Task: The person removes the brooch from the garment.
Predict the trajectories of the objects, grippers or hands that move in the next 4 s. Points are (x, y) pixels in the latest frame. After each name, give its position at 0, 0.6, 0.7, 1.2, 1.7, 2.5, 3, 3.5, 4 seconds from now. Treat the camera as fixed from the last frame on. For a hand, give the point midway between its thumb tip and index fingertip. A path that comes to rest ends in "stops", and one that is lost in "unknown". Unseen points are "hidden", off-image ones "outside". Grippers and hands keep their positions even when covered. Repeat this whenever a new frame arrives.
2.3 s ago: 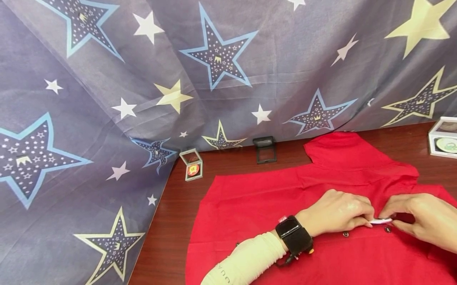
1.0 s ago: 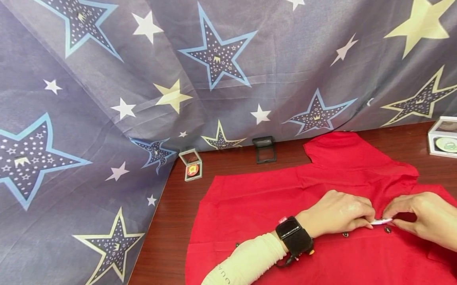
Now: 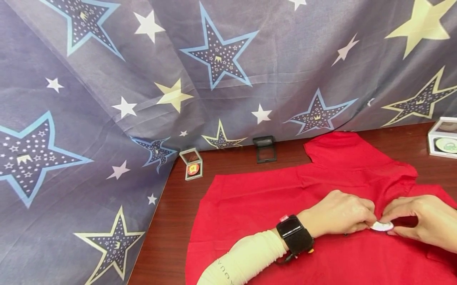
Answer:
round Christmas tree brooch: (382, 226) (381, 226) (381, 226) (380, 224) (380, 223) (378, 222) (378, 222) (369, 220) (351, 221)
left hand: (355, 226) (355, 223) (355, 223) (353, 222) (352, 223) (349, 221) (343, 220) (327, 217) (318, 227)
right hand: (373, 228) (370, 229) (375, 228) (370, 227) (372, 223) (376, 223) (375, 223) (366, 219) (350, 221)

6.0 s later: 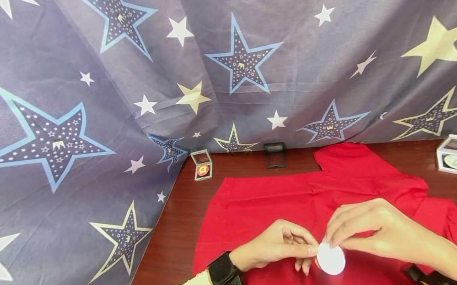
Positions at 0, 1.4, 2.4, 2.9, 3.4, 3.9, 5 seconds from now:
round Christmas tree brooch: (331, 258) (308, 220) (313, 219) stops
left hand: (307, 251) (287, 218) (294, 216) stops
right hand: (325, 249) (317, 211) (308, 217) stops

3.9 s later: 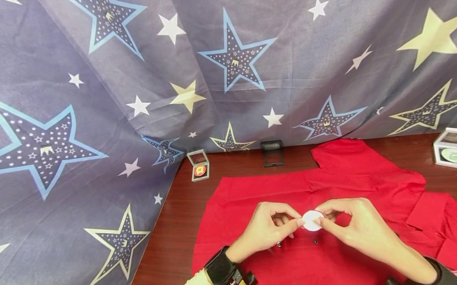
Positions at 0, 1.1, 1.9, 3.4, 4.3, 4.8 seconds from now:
round Christmas tree brooch: (313, 221) (312, 218) (312, 215) (316, 218) (318, 231) (317, 235)
right hand: (305, 218) (305, 215) (311, 210) (313, 212) (311, 220) (306, 224)

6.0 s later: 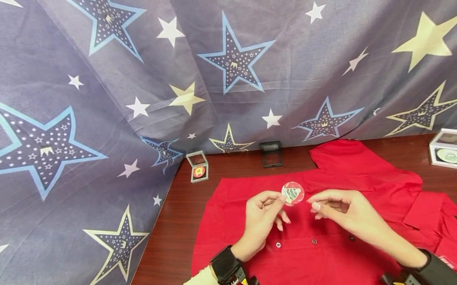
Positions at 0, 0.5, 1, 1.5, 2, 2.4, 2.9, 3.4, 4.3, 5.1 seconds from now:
round Christmas tree brooch: (293, 193) (298, 195) (306, 198) (307, 208) (304, 214) (298, 205) (278, 177) (271, 161) stops
left hand: (277, 198) (282, 201) (283, 207) (279, 207) (285, 214) (280, 205) (263, 178) (256, 162) (258, 159) (255, 156)
right hand: (302, 204) (297, 199) (304, 198) (305, 206) (300, 210) (303, 206) (309, 206) (311, 207) (313, 208) (316, 206)

